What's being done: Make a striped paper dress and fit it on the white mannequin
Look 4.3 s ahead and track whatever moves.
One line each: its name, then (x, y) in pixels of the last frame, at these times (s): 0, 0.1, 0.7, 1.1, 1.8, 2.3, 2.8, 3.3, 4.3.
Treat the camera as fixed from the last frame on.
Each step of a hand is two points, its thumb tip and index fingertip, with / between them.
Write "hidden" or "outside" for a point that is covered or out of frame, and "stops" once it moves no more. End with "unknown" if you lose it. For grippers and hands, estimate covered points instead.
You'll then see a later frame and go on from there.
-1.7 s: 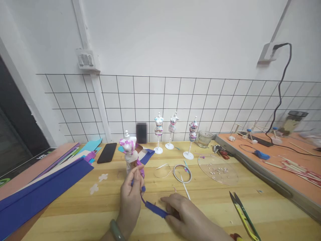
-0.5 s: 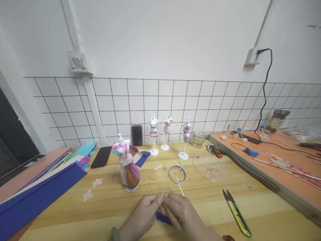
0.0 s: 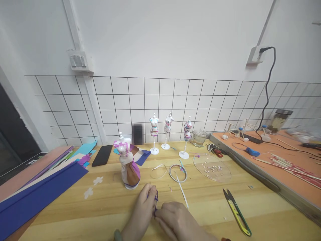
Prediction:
thin blue paper offcut: (156, 199) (157, 210) (162, 200) (162, 197) (163, 196) (165, 194) (166, 194) (164, 197) (165, 200)
left hand: (159, 183)/(154, 196) (162, 187)/(157, 200) (166, 194)/(166, 191) (166, 196)/(160, 175) (152, 184)/(152, 177) (155, 186)/(153, 177) (159, 187)/(154, 175) (167, 193)/(173, 195) (164, 198)/(159, 182)
right hand: (157, 216)/(157, 224) (156, 222)/(156, 230) (158, 201)/(165, 218) (164, 193)/(161, 206) (164, 195)/(161, 204) (167, 192)/(163, 198) (166, 194)/(162, 199) (166, 201)/(161, 200) (166, 197)/(160, 199)

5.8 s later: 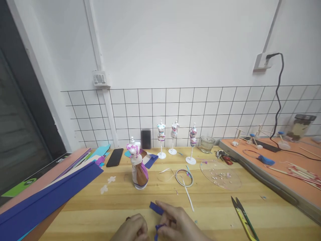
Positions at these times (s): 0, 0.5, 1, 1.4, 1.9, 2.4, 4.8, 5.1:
thin blue paper offcut: (157, 231) (158, 224) (164, 210) (160, 211) hidden hidden (199, 163) hidden
left hand: (147, 234)/(146, 239) (161, 218)/(157, 225) (164, 205)/(162, 213) unknown
right hand: (158, 231)/(152, 203) (160, 225)/(155, 228) (165, 206)/(159, 211) (160, 211)/(154, 212) (159, 230)/(152, 219) (157, 229)/(163, 229) (196, 163)/(196, 162) (193, 171)/(194, 172)

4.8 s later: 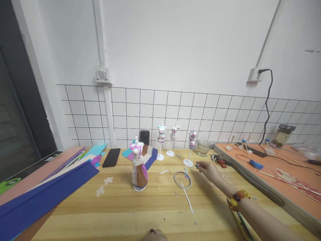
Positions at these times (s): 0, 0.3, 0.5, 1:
wide blue paper strip: hidden hidden (166, 219) (158, 216)
right hand: (195, 166)/(195, 165) (192, 174)/(192, 174) (192, 173)/(192, 173) (180, 176)/(178, 177)

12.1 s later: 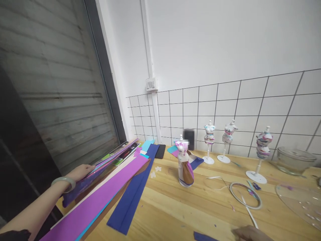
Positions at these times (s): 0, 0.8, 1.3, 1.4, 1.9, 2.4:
plastic pack of peach and pink crepe paper: hidden (146, 201) (147, 201) (146, 199) (145, 198) (145, 194)

